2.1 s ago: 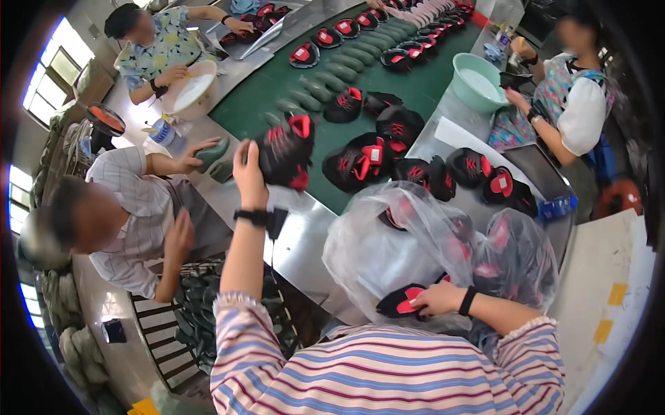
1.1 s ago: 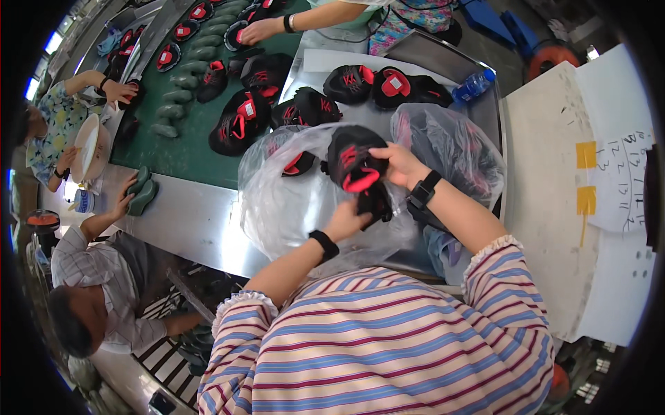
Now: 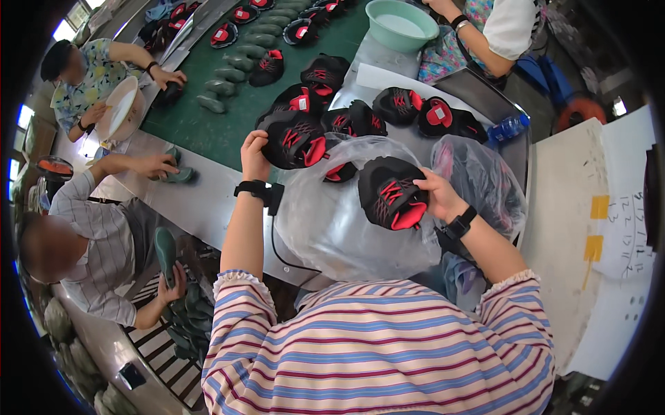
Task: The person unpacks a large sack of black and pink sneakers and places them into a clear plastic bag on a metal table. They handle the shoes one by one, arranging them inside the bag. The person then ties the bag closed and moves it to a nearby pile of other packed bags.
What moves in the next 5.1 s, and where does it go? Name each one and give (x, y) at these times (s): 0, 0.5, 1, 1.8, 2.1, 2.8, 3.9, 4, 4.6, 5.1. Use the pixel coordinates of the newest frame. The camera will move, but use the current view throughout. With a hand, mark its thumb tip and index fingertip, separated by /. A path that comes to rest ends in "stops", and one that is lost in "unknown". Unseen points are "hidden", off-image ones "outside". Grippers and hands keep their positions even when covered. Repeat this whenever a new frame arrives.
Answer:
black and pink shoe upper: (393, 193) (350, 228) (337, 215) (337, 215) (322, 208) (281, 196) (284, 245) (281, 248) (186, 121) (176, 116)
black and pink shoe upper: (340, 171) (340, 171) (343, 161) (338, 157) (345, 160) hidden (313, 178) (290, 176) hidden hidden
black and pink shoe upper: hidden (383, 187) (397, 151) (400, 154) (407, 169) (379, 184) (405, 133) (347, 188) (150, 112) (151, 119)
clear plastic bag: (353, 213) (353, 213) (353, 213) (353, 213) (353, 213) (353, 213) (353, 213) (353, 213) (353, 213) (327, 215)
left hand: (267, 142)/(268, 131) (334, 225)/(335, 207) (346, 190)/(335, 173) (345, 182)/(326, 157) (313, 172)/(317, 165) (258, 156)/(264, 146) (306, 185)/(312, 168) (298, 192)/(308, 172) (147, 101)/(155, 108) (223, 123)/(222, 121)
right hand: (415, 181)/(404, 170) (396, 190)/(396, 180) (389, 178)/(379, 149) (415, 162)/(410, 149) (425, 177)/(426, 161) (405, 180)/(391, 147) (399, 139)/(388, 128) (360, 172)/(348, 153) (372, 283)/(362, 275) (393, 275)/(380, 264)

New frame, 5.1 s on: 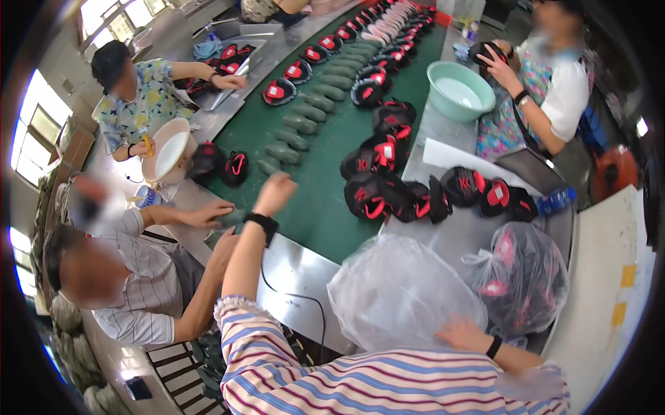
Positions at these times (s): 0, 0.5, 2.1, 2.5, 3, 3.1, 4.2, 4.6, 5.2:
clear plastic bag: (403, 294) (458, 346) outside outside (455, 400) stops
clear plastic bag of shoe uppers: (522, 277) (522, 277) (522, 277) (522, 277) (522, 277) (522, 277) (522, 277) (511, 262) (502, 274)
left hand: (293, 187)/(290, 183) (396, 327)/(403, 319) outside outside outside outside unknown
right hand: (450, 342)/(439, 332) (480, 365)/(474, 365) outside unknown

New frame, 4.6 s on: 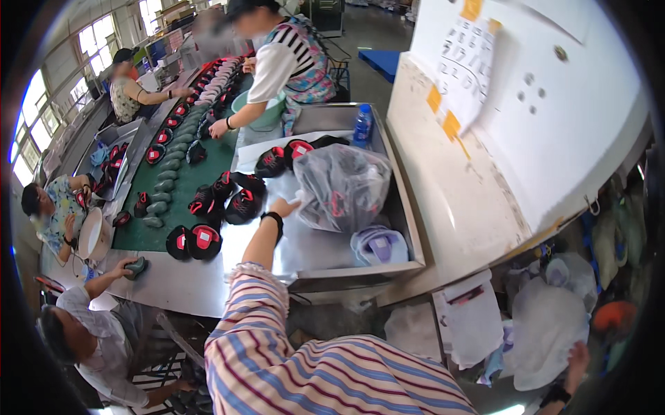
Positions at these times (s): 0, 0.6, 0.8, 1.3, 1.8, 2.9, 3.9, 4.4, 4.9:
clear plastic bag of shoe uppers: (342, 187) (285, 181) (256, 229) (251, 234) (246, 226) (283, 241) (303, 204) (304, 187) (304, 186)
left hand: (307, 202)/(288, 201) (309, 187)/(308, 185) (302, 242)/(303, 237) (260, 249)/(255, 230) (251, 232)/(249, 225) (240, 239)/(240, 244) (275, 175)/(267, 154) (257, 213)/(255, 214) (277, 272)/(272, 269)
right hand: (574, 352)/(576, 344) (370, 246)/(359, 232) (313, 228)/(302, 217) (274, 225)/(265, 224) (255, 210)/(264, 218) (297, 200)/(298, 206) (309, 194)/(309, 188) (301, 234)/(290, 219) (298, 234)/(291, 224)

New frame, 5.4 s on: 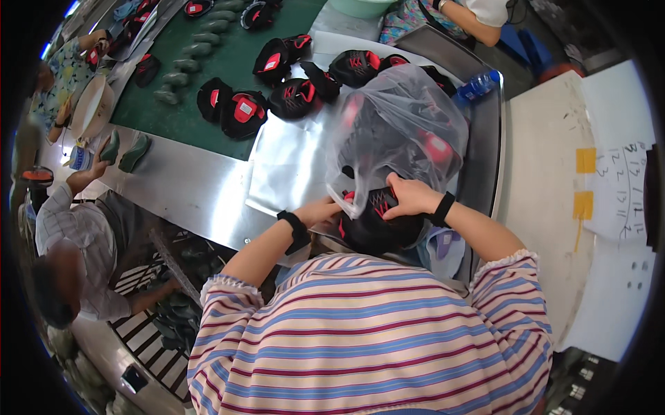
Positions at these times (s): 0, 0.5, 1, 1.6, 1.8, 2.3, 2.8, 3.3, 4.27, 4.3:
black and pink shoe upper: (369, 223) (377, 226) (317, 212) (253, 175) (238, 167) (219, 175) (214, 111) (231, 121) (229, 113) (229, 113)
black and pink shoe upper: (387, 211) (399, 226) (349, 185) (351, 179) (263, 206) (241, 190) (252, 75) (247, 76) stops
black and pink shoe upper: hidden hidden (394, 233) (394, 233) (394, 233) (394, 233) (394, 233) (394, 233) (386, 215) (385, 217)
left hand: (349, 197)/(348, 206) (359, 188)/(370, 193) (263, 171)/(297, 173) (232, 205)/(215, 193) (215, 221)/(221, 175) (175, 193)/(187, 181) (183, 127)/(190, 122) (241, 139)/(233, 127) (350, 160)/(338, 130) (351, 158)/(338, 126)
right hand: (386, 218)/(387, 187) (405, 230)/(388, 196) (364, 181)/(354, 152) (359, 179)/(336, 158) (284, 223)/(282, 200) (257, 204)/(250, 194) (251, 61)/(255, 61) (315, 111)/(306, 110) (383, 233)/(392, 191) (383, 238)/(390, 192)

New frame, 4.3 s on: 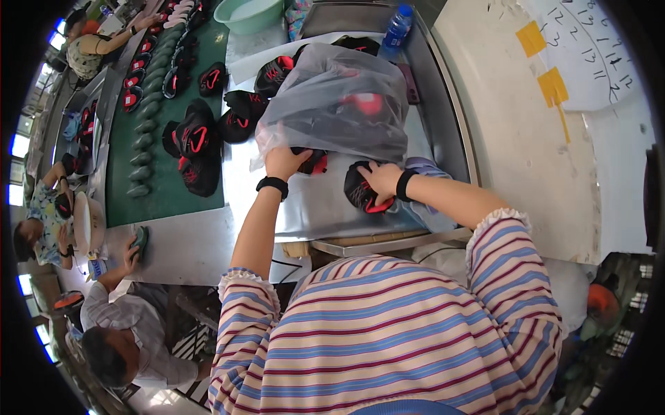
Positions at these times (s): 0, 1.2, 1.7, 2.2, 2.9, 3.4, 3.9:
black and pink shoe upper: (368, 187) (277, 96) (241, 167) stops
bunch of black and pink shoe uppers: (310, 160) (209, 227) (215, 231) (201, 234) (206, 228) (214, 154) (114, 190)
left hand: (310, 151)/(286, 129) (196, 247)/(186, 223) (199, 239)/(193, 226) (187, 246)/(186, 232) (202, 249)/(189, 228) (209, 173)/(207, 154) (113, 198)/(117, 204)
right hand: (374, 206)/(362, 162) (297, 89)/(287, 77) (252, 179)/(238, 155) (270, 204)/(229, 179) (236, 229)/(224, 222) (227, 155)/(217, 130) (214, 171)/(208, 155)

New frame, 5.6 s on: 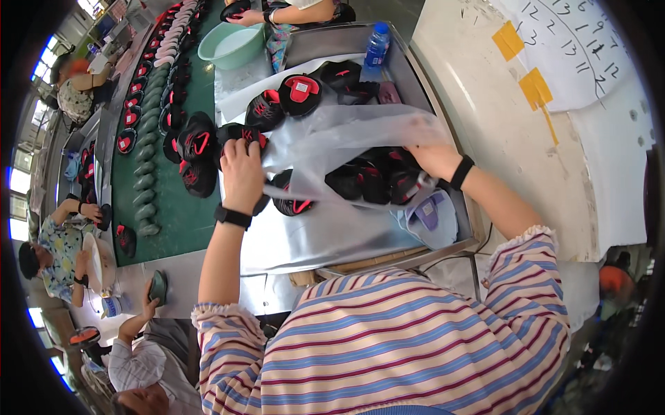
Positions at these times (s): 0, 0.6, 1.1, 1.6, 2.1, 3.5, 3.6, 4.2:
clear plastic bag of shoe uppers: (353, 140) (363, 138) (359, 140) (359, 140) (359, 140) (347, 153) (352, 156) (349, 162)
bunch of black and pink shoe uppers: (359, 182) (367, 180) (322, 203) (297, 207) (240, 221) (115, 238) stops
black and pink shoe upper: hidden hidden (374, 210) (374, 210) (374, 210) (374, 210) (371, 213) (363, 230)
black and pink shoe upper: hidden hidden hidden hidden hidden (376, 174) (380, 177) (389, 181)
left hand: (266, 169)/(265, 142) (355, 176)/(366, 156) (301, 220)/(311, 221) (248, 228)/(253, 200) (224, 259)/(215, 243) (338, 240)/(350, 219) (364, 217)/(366, 192) (350, 236)/(347, 205)
right hand: (413, 149)/(400, 133) (390, 166)/(377, 142) (376, 170)/(370, 153) (325, 176)/(308, 176) (283, 212)/(257, 181) (377, 162)/(371, 144) (386, 173)/(375, 153) (382, 174)/(368, 157)

